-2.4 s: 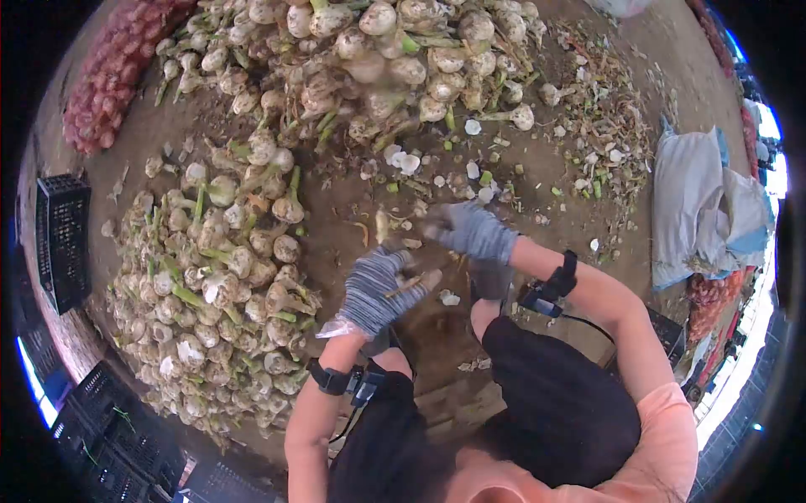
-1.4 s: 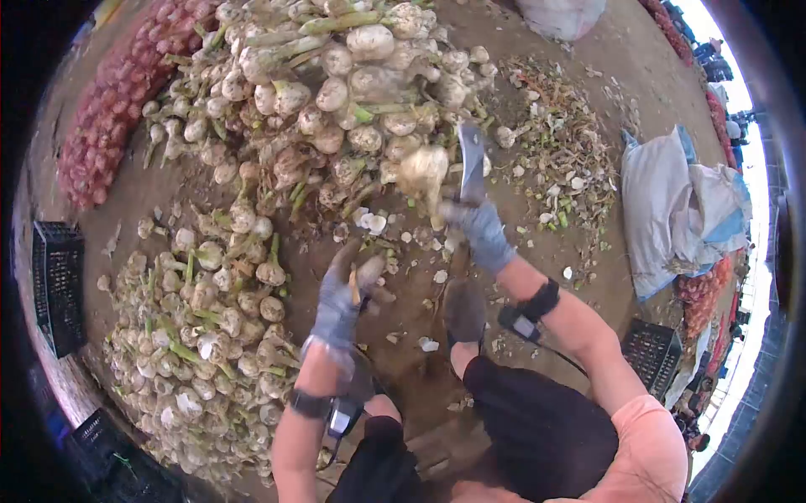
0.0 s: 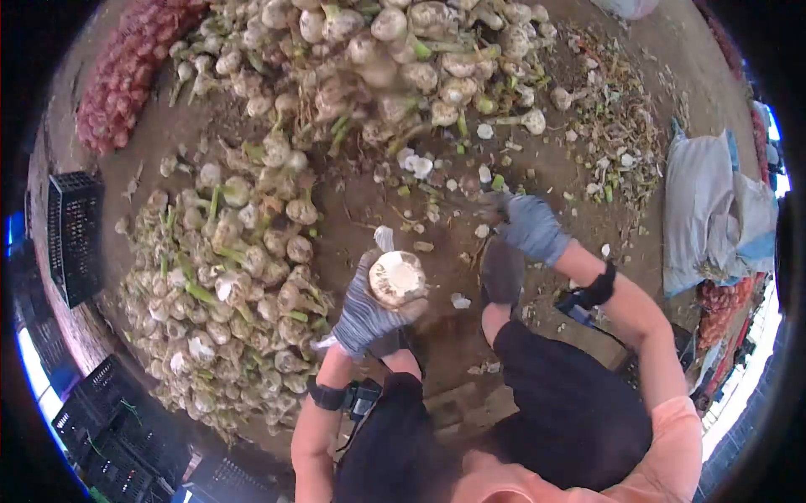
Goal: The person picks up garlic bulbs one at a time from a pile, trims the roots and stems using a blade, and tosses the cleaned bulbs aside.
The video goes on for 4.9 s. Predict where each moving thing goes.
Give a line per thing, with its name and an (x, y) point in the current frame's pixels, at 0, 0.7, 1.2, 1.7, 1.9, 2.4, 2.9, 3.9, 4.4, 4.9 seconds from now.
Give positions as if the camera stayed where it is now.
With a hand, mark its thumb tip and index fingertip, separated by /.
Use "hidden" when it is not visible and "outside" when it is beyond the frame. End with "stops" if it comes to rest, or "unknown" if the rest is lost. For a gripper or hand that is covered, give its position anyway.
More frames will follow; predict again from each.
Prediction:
trimming knife: (463, 202) (490, 185) (512, 170) (405, 267) (398, 269) (438, 228) (526, 49) (394, 259) (418, 265) (445, 227)
small long-stemmed garlic bulb: (534, 121) (534, 121) (492, 181) (407, 252) (406, 253) (411, 260) hidden hidden hidden hidden
white garlic bulb: hidden hidden hidden hidden hidden hidden hidden (398, 238) (410, 255) (410, 254)
left hand: (401, 294)/(394, 251) (206, 339)/(190, 331) (441, 264)/(415, 212) (425, 262)/(407, 240) (431, 278)/(414, 251) (441, 289)/(425, 281) (197, 325)/(168, 314) (422, 261)/(398, 230) (443, 274)/(425, 252) (439, 281)/(420, 279)
right hand: (495, 220)/(500, 209) (530, 163)/(543, 158) (482, 191)/(497, 171) (452, 261)/(445, 242) (449, 253)/(444, 240) (446, 237)/(452, 226) (503, 80)/(518, 72) (442, 239)/(440, 227) (464, 243)/(462, 230) (444, 238)/(447, 225)

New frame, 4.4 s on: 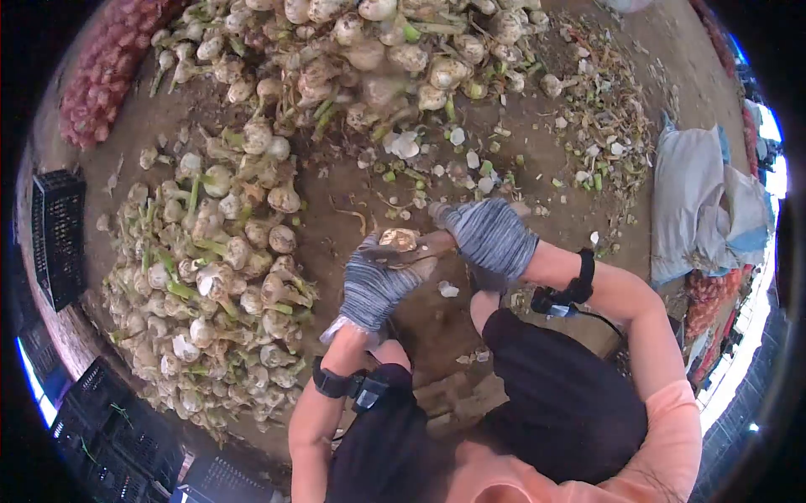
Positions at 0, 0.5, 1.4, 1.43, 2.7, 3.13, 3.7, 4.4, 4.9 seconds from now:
trimming knife: (405, 253) (433, 213) hidden hidden (492, 132) (438, 201) (450, 213) (468, 185) (430, 203)
dirty green-stemmed garlic bulb: hidden hidden hidden hidden hidden (416, 184) (418, 211) (395, 219) (379, 217)
left hand: (432, 262)/(413, 239) (429, 269)/(409, 268) (377, 252)/(346, 208) (390, 246)/(365, 202) (434, 135)/(425, 90) (429, 209)/(406, 177) (447, 233)/(428, 205) (360, 195)/(363, 214) (340, 190)/(349, 210)
right hand: (454, 229)/(451, 216) (433, 224)/(435, 212) (461, 96)/(460, 71) (462, 99)/(461, 74) (483, 161)/(487, 154) (474, 211)/(473, 183) (490, 190)/(495, 186) (469, 205)/(478, 200) (429, 219)/(434, 208)

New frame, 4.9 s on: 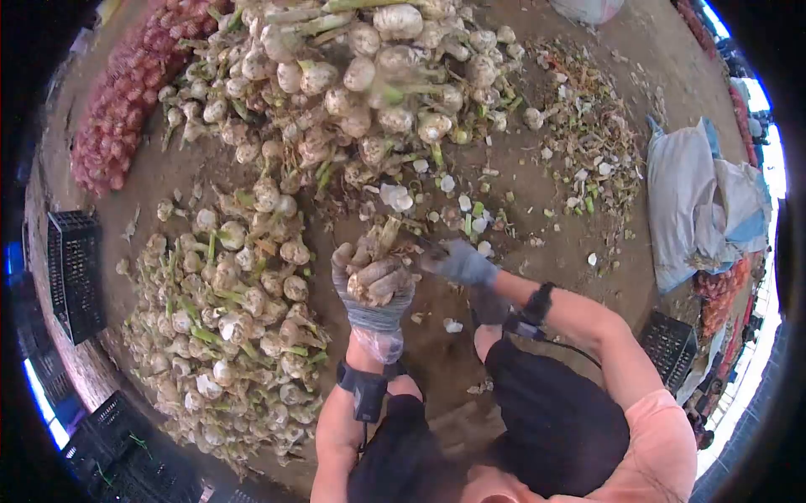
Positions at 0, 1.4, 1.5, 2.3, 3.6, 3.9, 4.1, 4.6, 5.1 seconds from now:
trimming knife: (426, 249) (442, 189) (440, 185) (398, 233) (463, 235) (455, 228) (441, 226) (448, 241) (429, 271)
thick-stemmed garlic bulb: hidden hidden hidden (369, 228) (380, 280) hidden hidden hidden hidden
green-stemmed garlic bulb: hidden hidden hidden hidden hidden (380, 301) (380, 301) (380, 299) (391, 271)
left hand: (341, 249)/(349, 266) (187, 401)/(165, 389) (196, 368)/(171, 349) (397, 236)/(364, 206) (405, 301)/(396, 301) (179, 384)/(171, 376) (306, 357)/(282, 348) (394, 301)/(359, 293) (401, 278)/(380, 261)
right hand: (425, 264)/(430, 253) (453, 211)/(464, 204) (454, 212)/(463, 203) (442, 234)/(446, 214) (465, 251)/(474, 241) (467, 248)/(480, 238) (460, 247)/(476, 237) (456, 257)/(466, 248) (444, 275)/(446, 261)

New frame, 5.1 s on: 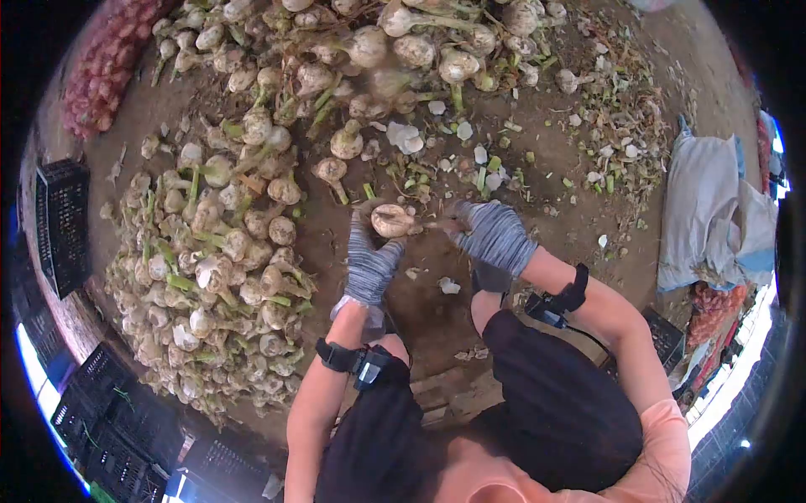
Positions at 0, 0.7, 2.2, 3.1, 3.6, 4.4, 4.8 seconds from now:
trimming knife: (435, 225) (460, 174) (451, 179) (399, 206) (371, 247) (421, 186) (389, 216)
green-stemmed garlic bulb: (392, 220) (410, 235) (144, 336) hidden hidden hidden hidden
pinkish garlic bulb: (331, 170) (331, 170) (331, 170) (358, 210) (371, 221) (356, 239) (366, 237)
left hand: (402, 230)/(380, 207) (442, 251)/(415, 223) (161, 330)/(139, 325) (387, 225)/(359, 187) (394, 244)/(360, 206) (341, 270)/(377, 215) (365, 269)/(382, 215)
right hand: (450, 232)/(455, 216) (476, 207)/(482, 188) (467, 210)/(490, 209) (440, 222)/(441, 197) (430, 227)/(426, 211) (430, 212)/(434, 189) (434, 228)/(434, 201)

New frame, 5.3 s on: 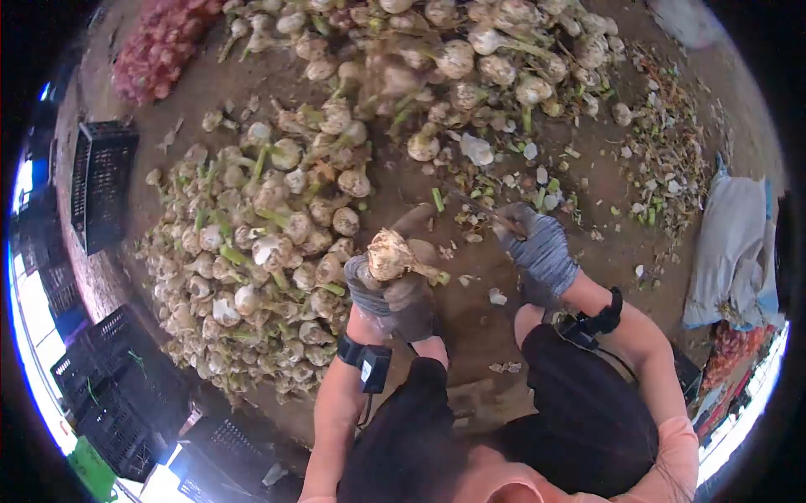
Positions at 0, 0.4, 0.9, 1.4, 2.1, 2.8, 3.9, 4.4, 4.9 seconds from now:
trimming knife: (489, 213) (487, 218) (484, 217) (482, 227) (518, 202) (449, 241) (525, 214) (511, 205) (511, 209)
pinkish garlic bulb: (388, 254) (394, 246) (344, 232) hidden hidden hidden hidden hidden hidden
round garlic bulb: (423, 146) (423, 146) (423, 146) (423, 146) (438, 183) (456, 229) (418, 248) hidden hidden
left hand: (377, 268)/(417, 212) (400, 276)/(396, 214) (345, 249)/(332, 219) (65, 229)/(76, 225) (415, 158)/(422, 133) (480, 256)/(468, 229) (433, 274)/(430, 260) (359, 202)/(352, 175) (380, 155)/(361, 135)
right hand: (498, 230)/(506, 213) (491, 232)/(496, 215) (486, 235)/(490, 217) (481, 239)/(487, 223) (513, 218)/(518, 208) (501, 234)/(501, 226) (525, 227)/(536, 220) (517, 220)/(534, 219) (517, 225)/(530, 219)

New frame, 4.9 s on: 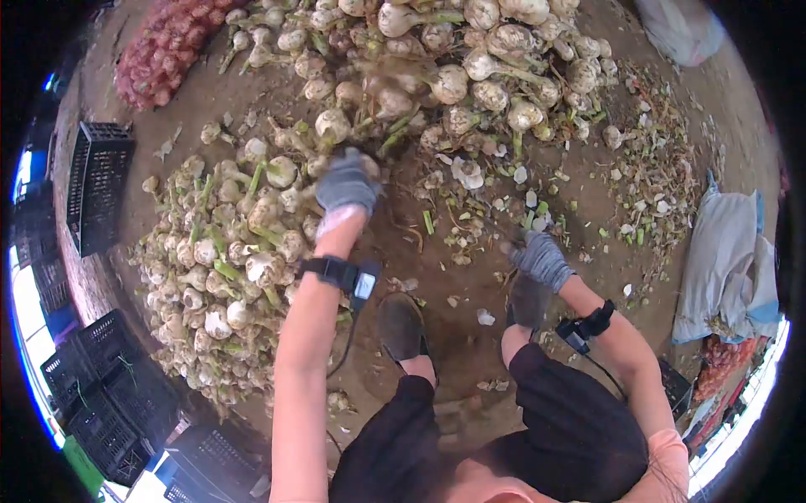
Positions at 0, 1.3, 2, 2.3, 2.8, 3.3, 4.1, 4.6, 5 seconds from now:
trimming knife: (500, 233) (520, 220) (507, 228) (511, 226) (506, 236) (499, 234) (500, 230) (435, 242) (442, 260)
white garlic bulb: (363, 167) (450, 261) hidden hidden hidden hidden hidden hidden hidden
white garlic bulb with stem: hidden (404, 254) (404, 254) (404, 254) (417, 259) (192, 330) hidden hidden hidden
dirty garlic bulb: hidden hidden hidden hidden hidden hidden hidden (426, 229) (437, 249)
left hand: (373, 178)/(355, 157) (476, 281)/(458, 251) (192, 346)/(169, 335) (318, 320)/(311, 291) (429, 279)/(417, 242) (186, 325)/(180, 316) (324, 181)/(316, 151) (444, 254)/(429, 220) (461, 274)/(449, 248)
right hand: (505, 249)/(518, 242) (536, 237)/(546, 226) (518, 249)/(536, 249) (518, 242)/(532, 243) (511, 250)/(522, 244) (510, 257)/(518, 249) (504, 245)/(512, 237) (479, 248)/(479, 223) (496, 248)/(499, 236)

